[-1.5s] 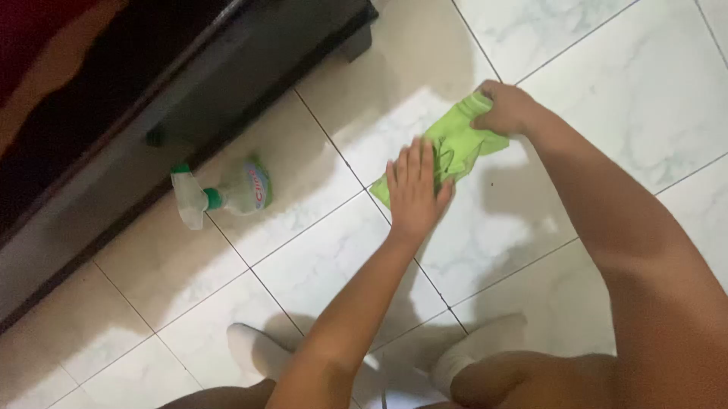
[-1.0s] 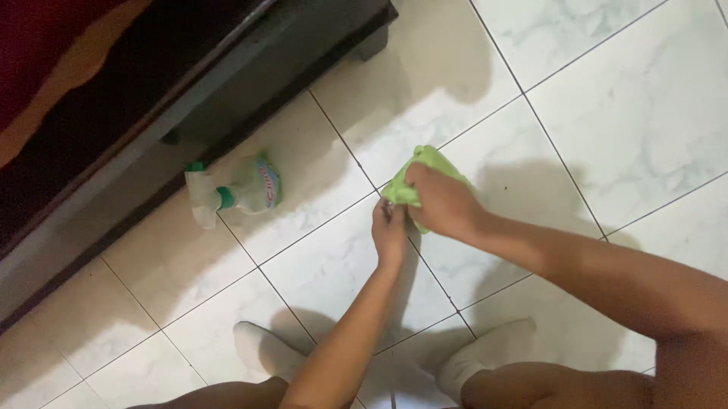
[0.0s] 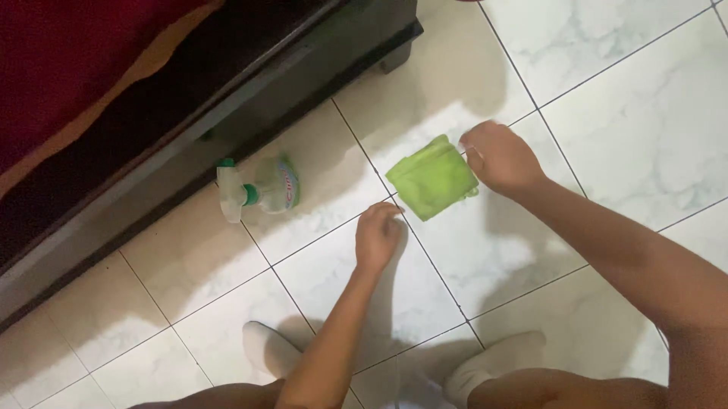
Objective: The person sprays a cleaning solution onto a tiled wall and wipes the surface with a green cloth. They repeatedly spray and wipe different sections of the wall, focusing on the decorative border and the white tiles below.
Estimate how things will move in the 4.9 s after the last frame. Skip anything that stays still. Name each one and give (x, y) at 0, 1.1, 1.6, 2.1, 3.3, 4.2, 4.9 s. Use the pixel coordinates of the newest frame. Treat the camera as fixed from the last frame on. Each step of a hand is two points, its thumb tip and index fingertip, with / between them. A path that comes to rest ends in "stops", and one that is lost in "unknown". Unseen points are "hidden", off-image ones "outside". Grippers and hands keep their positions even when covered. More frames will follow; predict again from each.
green cloth: (432, 178) (474, 139) (429, 239) (570, 321) hidden hidden hidden
clear spray bottle with green nozzle: (260, 190) (278, 182) (402, 244) hidden hidden hidden hidden
left hand: (396, 224)/(403, 212) (298, 168)/(263, 174) (423, 256)/(406, 242) (437, 289)/(439, 281) unknown
right hand: (466, 148)/(465, 146) (480, 158)/(468, 122) (457, 251)/(447, 237) (635, 246)/(590, 205) unknown

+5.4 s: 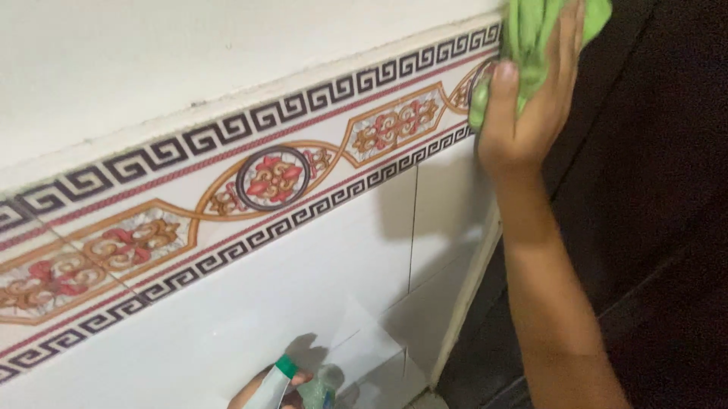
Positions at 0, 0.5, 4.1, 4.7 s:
green cloth: (535, 45) (480, 201) hidden (446, 44)
clear spray bottle with green nozzle: (293, 389) (300, 401) (268, 367) (284, 346)
left hand: (295, 396)/(296, 372) (311, 399)/(301, 384) (282, 355)/(283, 339) (294, 351)/(300, 330)
right hand: (504, 68)/(561, 14) (465, 209)/(492, 182) unknown

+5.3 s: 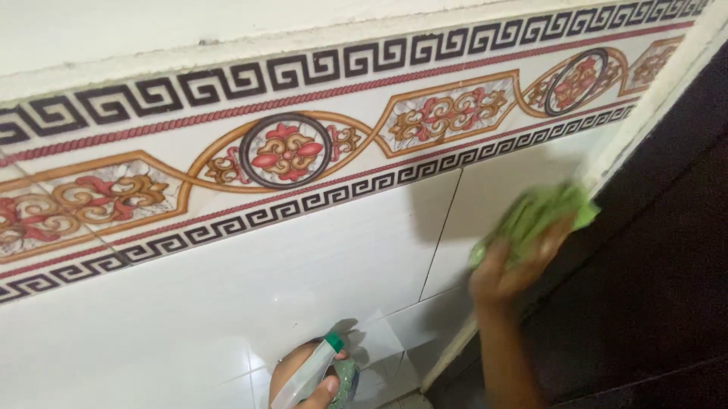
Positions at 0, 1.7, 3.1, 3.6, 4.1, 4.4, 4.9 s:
green cloth: (535, 222) (654, 77) (706, 57) (522, 223) (465, 258) (550, 198) (393, 275)
clear spray bottle with green nozzle: (322, 376) (310, 373) (312, 372) (311, 372) (297, 386) (322, 393) (319, 391)
left hand: (334, 384)/(342, 359) (321, 380)/(321, 354) (317, 378)/(316, 352) (322, 375)/(321, 350) (304, 379)/(296, 353) (326, 385)/(318, 363) (325, 376)/(318, 353)
right hand: (505, 238)/(553, 214) (603, 108)/(662, 75) (659, 81)/outside (499, 231)/(530, 216) (445, 272)/(450, 262) (522, 217)/(555, 197) (377, 284)/(370, 283)

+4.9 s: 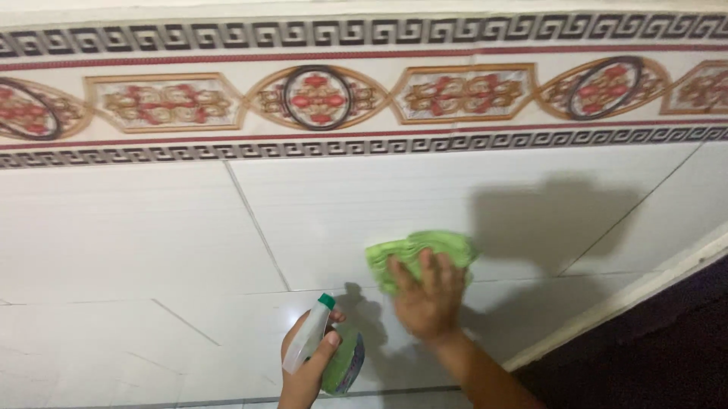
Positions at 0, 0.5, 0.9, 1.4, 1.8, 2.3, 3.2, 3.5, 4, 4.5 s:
green cloth: (421, 257) (560, 204) outside (378, 73) (496, 174) (387, 234) (572, 230) (690, 114) (472, 300) (450, 331)
clear spray bottle with green nozzle: (328, 347) (312, 331) (307, 327) (299, 322) (298, 319) (304, 322) (300, 333) (306, 333) (357, 344) (413, 354)
left hand: (335, 335)/(335, 313) (315, 318)/(319, 292) (314, 313)/(323, 292) (304, 308)/(309, 282) (301, 311)/(307, 286) (308, 314)/(313, 290) (305, 322)/(311, 302) (312, 325)/(320, 306) (369, 340)/(377, 322) (430, 364)/(426, 362)
right hand: (405, 263)/(394, 259) (518, 222)/(592, 206) outside (342, 120)/(293, 81) (467, 184)/(477, 173) (376, 248)/(357, 239) (536, 231)/(586, 210) (635, 144)/(697, 102) (489, 295)/(496, 283) (499, 278)/(494, 268)

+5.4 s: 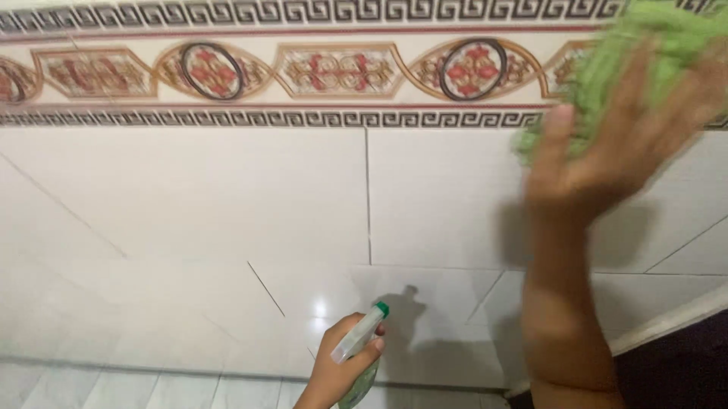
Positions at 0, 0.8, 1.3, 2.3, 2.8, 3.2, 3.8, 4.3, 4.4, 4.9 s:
green cloth: (637, 74) (653, 29) (691, 127) (459, 242) (622, 233) (477, 195) (617, 105) (363, 166) (376, 167) (721, 24)
clear spray bottle with green nozzle: (361, 350) (323, 340) (314, 338) (321, 336) (302, 331) (296, 301) (312, 300) (317, 298) (316, 297) (329, 302)
left hand: (382, 347)/(383, 335) (339, 340)/(346, 327) (330, 339)/(335, 327) (333, 331)/(340, 321) (316, 330)/(322, 318) (307, 295)/(316, 278) (319, 289)/(329, 278) (322, 292)/(331, 288) (322, 289)/(330, 288) (339, 295)/(350, 285)
right hand: (561, 106)/(632, 61) (569, 65)/(614, 23) (632, 160)/(694, 119) (445, 265)/(469, 251) (592, 238)/(633, 231) (476, 208)/(496, 211) (557, 142)/(580, 115) (349, 184)/(322, 164) (361, 188)/(337, 174) (652, 62)/outside

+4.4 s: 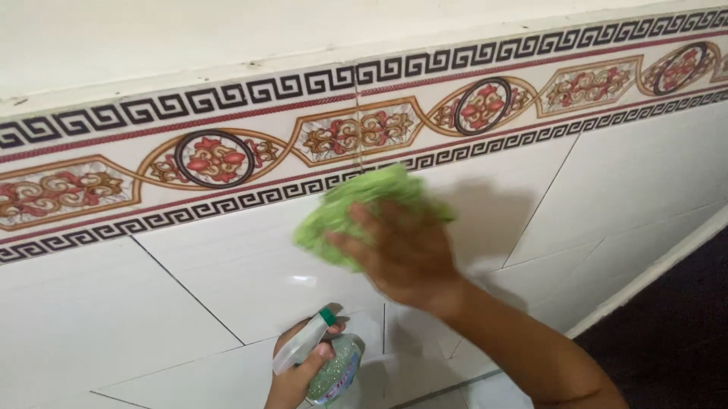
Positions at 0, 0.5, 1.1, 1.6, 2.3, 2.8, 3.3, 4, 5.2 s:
green cloth: (366, 211) (641, 54) (354, 142) (444, 172) (408, 199) (574, 104) (544, 197) (516, 219) (573, 61)
clear spray bottle with green nozzle: (322, 357) (336, 357) (305, 386) outside (329, 373) (316, 363) (319, 369) (326, 357) (320, 366)
left hand: (327, 346)/(333, 341) (346, 348)/(352, 331) (323, 375)/(325, 357) (295, 398)/(297, 380) (336, 361)/(336, 340) (324, 349)/(324, 329) (330, 357)/(330, 338) (335, 342)/(335, 326) (329, 363)/(332, 342)
right hand: (352, 234)/(330, 228) (590, 84)/(640, 36) (319, 181)/(317, 146) (453, 191)/(453, 159) (374, 223)/(392, 196) (517, 145)/(553, 100) (508, 216)/(533, 199) (489, 231)/(518, 210) (518, 107)/(578, 63)

